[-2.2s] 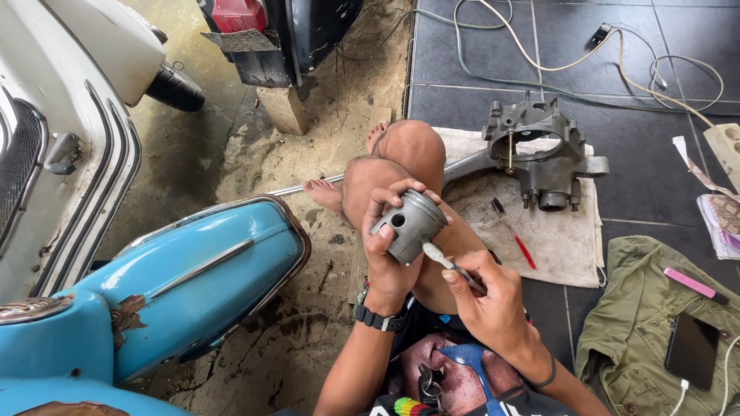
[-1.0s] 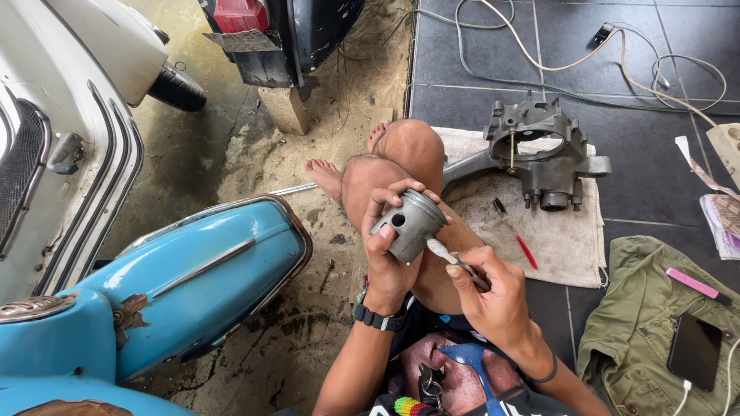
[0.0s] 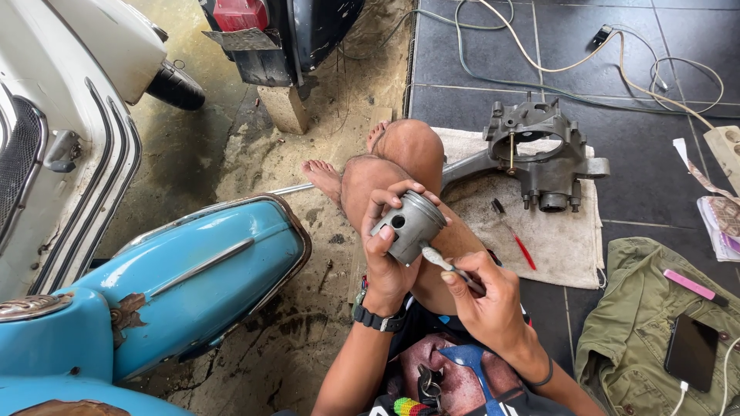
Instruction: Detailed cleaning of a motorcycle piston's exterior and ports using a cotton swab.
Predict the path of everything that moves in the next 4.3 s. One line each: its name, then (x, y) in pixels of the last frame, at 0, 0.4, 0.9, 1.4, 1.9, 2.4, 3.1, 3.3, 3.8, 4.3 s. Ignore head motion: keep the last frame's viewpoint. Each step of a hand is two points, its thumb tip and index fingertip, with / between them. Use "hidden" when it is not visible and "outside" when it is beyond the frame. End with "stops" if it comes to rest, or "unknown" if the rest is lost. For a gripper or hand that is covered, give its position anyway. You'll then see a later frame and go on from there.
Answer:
gray metal piston: (410, 226) (409, 228) (409, 227) (408, 225) (408, 224) (476, 237) (508, 258) (492, 256) (469, 243) (477, 240)
white-headed toothbrush: (452, 268) (447, 273) (446, 277) (444, 273) (443, 271) (510, 238) (543, 253) (528, 255) (511, 262) (509, 267)
left hand: (391, 228)/(398, 208) (389, 230)/(397, 210) (390, 230)/(398, 210) (386, 227)/(397, 208) (388, 226)/(397, 206) (479, 265)/(472, 213) (520, 274)/(508, 216) (512, 292)/(484, 213) (438, 232)/(475, 204) (448, 225)/(484, 200)
right hand: (442, 276)/(454, 274) (437, 279)/(450, 278) (431, 282)/(437, 288) (429, 278)/(433, 282) (429, 278)/(433, 282) (478, 268)/(500, 222) (503, 279)/(519, 223) (490, 276)/(507, 226) (514, 267)/(505, 269) (510, 274)/(508, 274)

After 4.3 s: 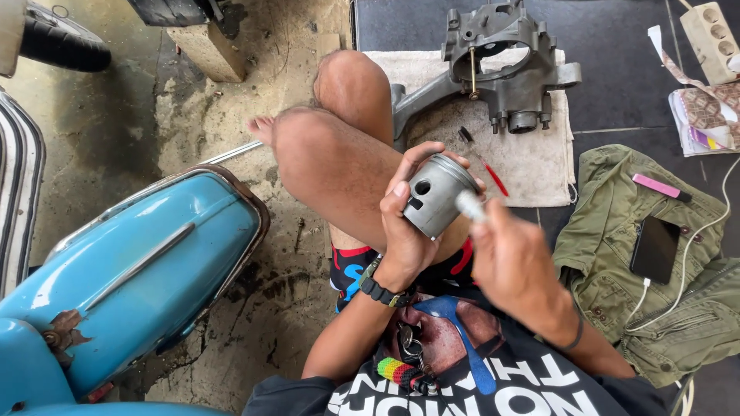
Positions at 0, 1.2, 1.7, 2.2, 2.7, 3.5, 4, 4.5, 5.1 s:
gray metal piston: (438, 195) (458, 178) (468, 175) (466, 172) (457, 175) (426, 187) (410, 195) (417, 197) (407, 194)
white-headed toothbrush: (479, 216) (472, 220) (695, 220) (636, 200) (490, 221) (484, 212) (460, 219) (461, 216) (435, 246)
left hand: (402, 184)/(442, 146) (417, 155)/(443, 144) (442, 174)/(456, 140) (439, 173)/(452, 134) (437, 180)/(436, 139) (416, 201)/(412, 153) (381, 194)/(396, 170) (391, 199)/(398, 173) (375, 193)/(391, 161)
right hand: (479, 225)/(479, 222) (471, 227)/(474, 224) (688, 223)/(683, 220) (637, 204)/(621, 206) (492, 231)/(501, 221) (482, 217)/(493, 209) (462, 230)/(471, 227) (462, 220)/(461, 217) (432, 249)/(434, 246)

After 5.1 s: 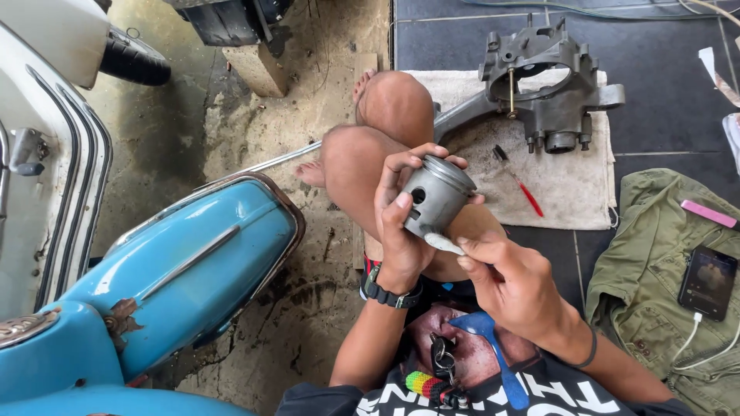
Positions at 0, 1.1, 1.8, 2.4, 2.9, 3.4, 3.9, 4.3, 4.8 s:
white-headed toothbrush: (460, 251) (492, 215) (477, 229) (484, 218) (475, 227) (477, 233) (482, 232) (472, 249) (465, 252)
left hand: (405, 195)/(421, 167) (421, 192)/(434, 158) (410, 190)/(427, 151) (415, 192)/(430, 151) (412, 193)/(429, 152) (419, 200)/(432, 159) (421, 205)/(425, 167) stops
right hand: (457, 253)/(459, 250) (497, 225)/(505, 221) (485, 240)/(492, 230) (489, 228)/(494, 216) (481, 238)/(486, 228) (485, 239)/(489, 236) (484, 240)/(491, 230) (472, 254)/(480, 249) (463, 258)/(470, 253)

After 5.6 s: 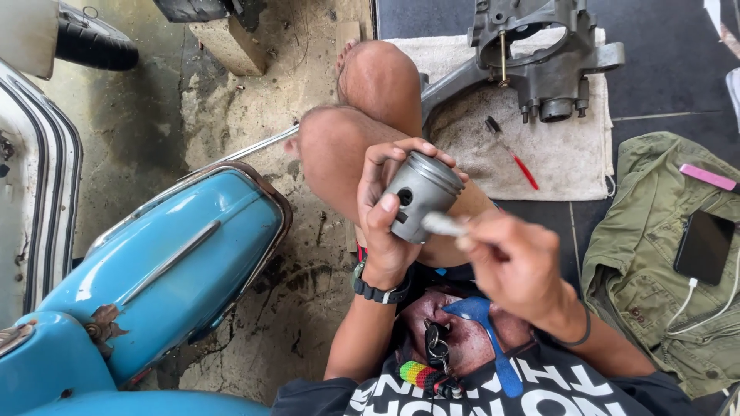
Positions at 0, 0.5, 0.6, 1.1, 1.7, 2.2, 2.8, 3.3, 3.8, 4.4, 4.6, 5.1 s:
white-headed toothbrush: (460, 231) (453, 237) (475, 214) (472, 215) (470, 215) (477, 215) (468, 221) (456, 230) (463, 223) (464, 217) (459, 226) (454, 235)
left hand: (398, 201)/(403, 157) (393, 197)/(399, 158) (399, 196)/(403, 156) (385, 202)/(395, 160) (394, 198)/(403, 155) (389, 201)/(398, 159) (387, 200)/(398, 159) (375, 203)/(389, 164) (390, 203)/(396, 162) (381, 199)/(393, 156) (376, 200)/(388, 158) (380, 196)/(393, 155)
right hand: (457, 238)/(469, 234) (451, 244)/(459, 241) (469, 220)/(479, 211) (476, 217)/(474, 214) (472, 220)/(476, 220) (477, 218)/(476, 213) (472, 226)/(471, 219) (456, 233)/(456, 230) (458, 235)/(465, 230) (466, 223)/(465, 220) (458, 230)/(459, 227) (454, 238)/(455, 235)

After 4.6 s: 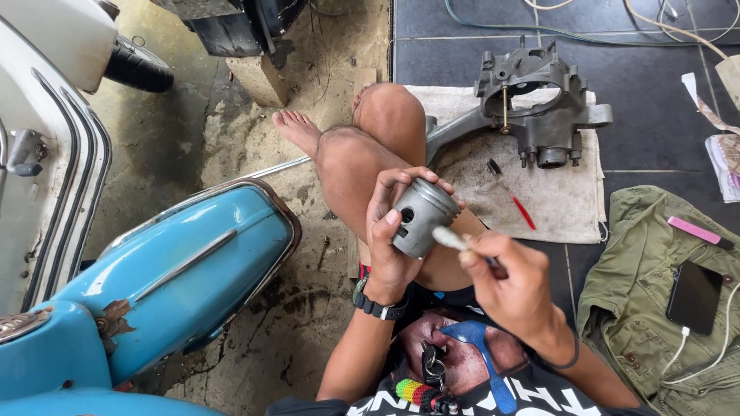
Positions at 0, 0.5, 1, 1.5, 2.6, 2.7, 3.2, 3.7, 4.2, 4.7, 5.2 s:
gray metal piston: (422, 217) (425, 216) (425, 214) (426, 213) (420, 217) (410, 221) (381, 228) (392, 222) (395, 219) (398, 217) (406, 218)
white-headed toothbrush: (465, 247) (459, 257) (453, 261) (454, 256) (454, 262) (462, 246) (443, 242) (459, 235) (433, 262) (432, 265) (447, 254)
left hand: (394, 213)/(407, 178) (398, 210)/(412, 176) (397, 207)/(411, 173) (400, 205)/(411, 172) (396, 210)/(405, 180) (386, 218)/(393, 186) (350, 222)/(367, 200) (357, 215)/(375, 193) (361, 210)/(378, 190) (360, 206)/(380, 184) (374, 210)/(391, 185)
right hand: (464, 251)/(465, 249) (459, 259)/(460, 257) (447, 262)/(451, 258) (449, 258)/(452, 254) (450, 266)/(455, 257) (456, 252)/(464, 243) (437, 248)/(444, 241) (455, 238)/(457, 235) (428, 262)/(431, 259) (426, 265)/(429, 259) (443, 255)/(447, 253)

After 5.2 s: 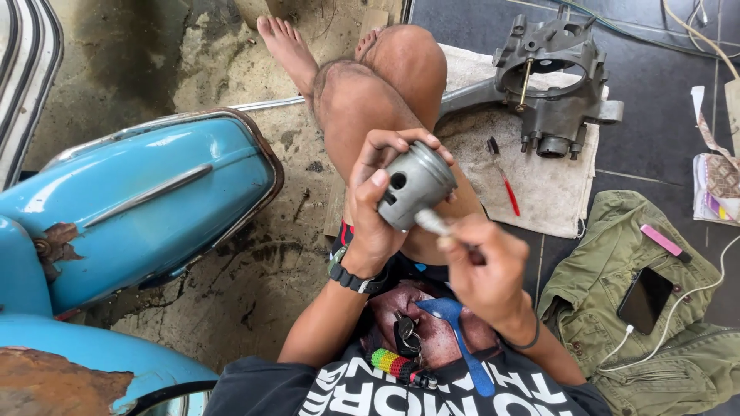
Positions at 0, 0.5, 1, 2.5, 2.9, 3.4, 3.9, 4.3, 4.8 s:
white-headed toothbrush: (446, 232) (470, 222) (437, 238) (457, 231) (467, 220) (452, 233) (452, 233) (445, 238) (464, 227)
right hand: (442, 233)/(446, 231) (466, 221)/(462, 216) (432, 240)/(435, 236) (450, 232)/(452, 230) (463, 221)/(461, 218) (447, 233)/(448, 230) (448, 234)/(446, 235) (438, 237)/(439, 236) (458, 228)/(458, 224)

